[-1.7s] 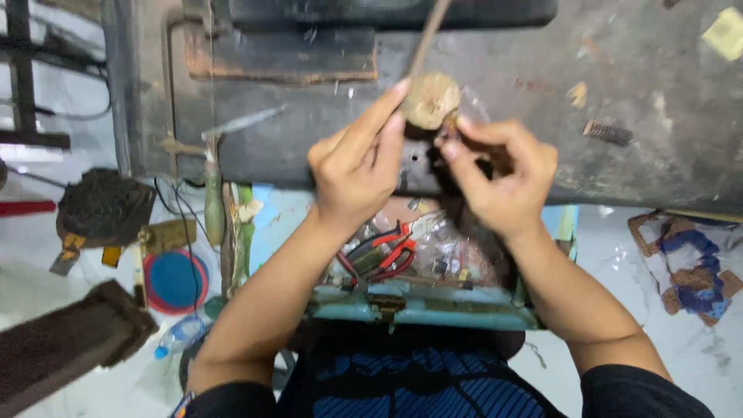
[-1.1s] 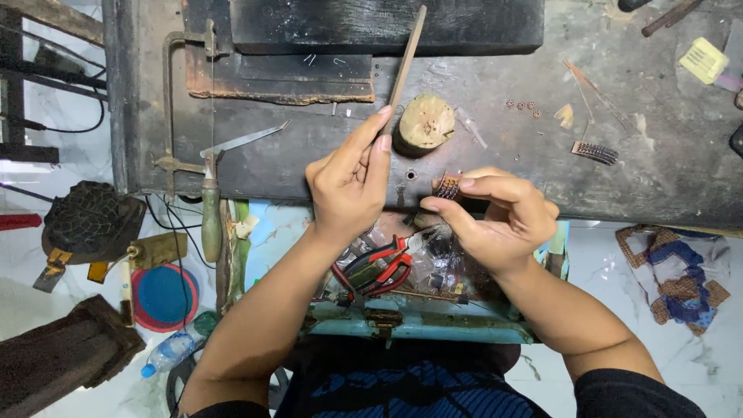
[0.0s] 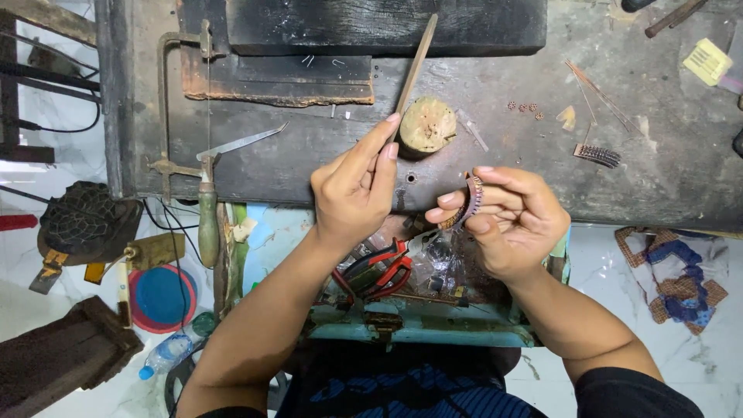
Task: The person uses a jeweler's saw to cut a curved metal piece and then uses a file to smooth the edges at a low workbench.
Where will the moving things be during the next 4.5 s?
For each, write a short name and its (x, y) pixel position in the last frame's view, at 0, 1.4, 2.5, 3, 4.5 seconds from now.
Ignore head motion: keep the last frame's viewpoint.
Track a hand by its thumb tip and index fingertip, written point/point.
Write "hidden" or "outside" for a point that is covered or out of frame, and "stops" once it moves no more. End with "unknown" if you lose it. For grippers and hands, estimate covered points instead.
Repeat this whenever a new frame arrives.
long metal file: (409, 86) (436, 140) (379, 148) (382, 157) (382, 157)
curved patterned metal piece: (471, 200) (444, 161) (451, 203) (442, 250) (446, 245)
left hand: (388, 142)/(400, 116) (397, 195)/(416, 174) (364, 178)/(362, 168) (431, 256)/(430, 254) (425, 237)/(425, 238)
right hand: (470, 221)/(482, 173) (446, 164)/(452, 147) (460, 208)/(455, 198) (455, 257)/(454, 247) (439, 251)/(451, 237)

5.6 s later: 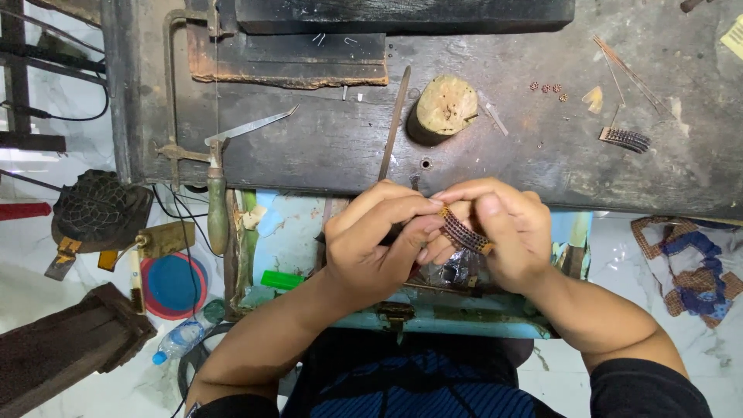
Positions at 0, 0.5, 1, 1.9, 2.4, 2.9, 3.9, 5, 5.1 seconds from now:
curved patterned metal piece: (464, 233) (468, 231) (462, 233) (463, 176) (492, 109) (481, 110) stops
jeweler's saw with green handle: (193, 156) (193, 156) (193, 156) (193, 156) (189, 155) (390, 204) (474, 179) (467, 170) (466, 171)
left hand: (433, 206)/(437, 201) (434, 213)/(435, 208) (440, 216)/(437, 208) (221, 188)/(184, 156) (216, 191)/(206, 171) (373, 285)/(398, 275) (423, 233)/(423, 185) (429, 212)/(441, 164) (426, 213)/(438, 165)
right hand: (489, 196)/(442, 203) (513, 256)/(442, 200) (451, 292)/(443, 200) (468, 186)/(471, 172) (479, 121)/(510, 90) (471, 122)/(484, 99) (479, 124)/(494, 103) (470, 119)/(483, 103) (470, 119)/(483, 103)

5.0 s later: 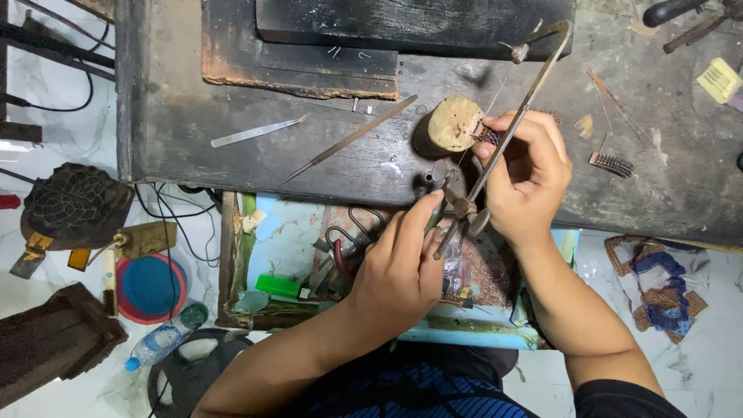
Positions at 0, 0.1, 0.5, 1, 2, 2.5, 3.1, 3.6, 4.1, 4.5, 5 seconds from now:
jeweler's saw with green handle: (477, 188) (477, 189) (473, 182) (441, 169) (452, 191) (467, 173) (455, 191) (465, 179) (468, 171) (462, 179) (454, 192)
left hand: (437, 225)/(451, 181) (435, 226)/(448, 182) (434, 224)/(448, 183) (421, 242)/(430, 209) (419, 265)/(420, 232) (429, 225)/(439, 192) (419, 262)/(416, 231) (422, 250)/(424, 204) (423, 226)/(435, 191) (422, 231)/(434, 198) (411, 264)/(415, 225)

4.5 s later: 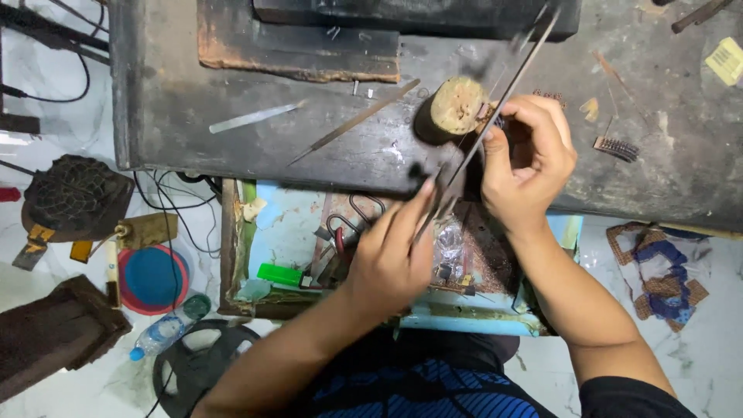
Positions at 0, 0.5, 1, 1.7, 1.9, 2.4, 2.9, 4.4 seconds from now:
jeweler's saw with green handle: (466, 163) (458, 177) (475, 155) (490, 136) (468, 166) (474, 151) (468, 171) (463, 170)
left hand: (424, 218)/(436, 184) (413, 253)/(417, 212) (430, 226)/(434, 175) (438, 214)/(440, 180) (427, 256)/(425, 203) (431, 228)/(438, 174) (425, 253)/(426, 208) (427, 260)/(423, 246)

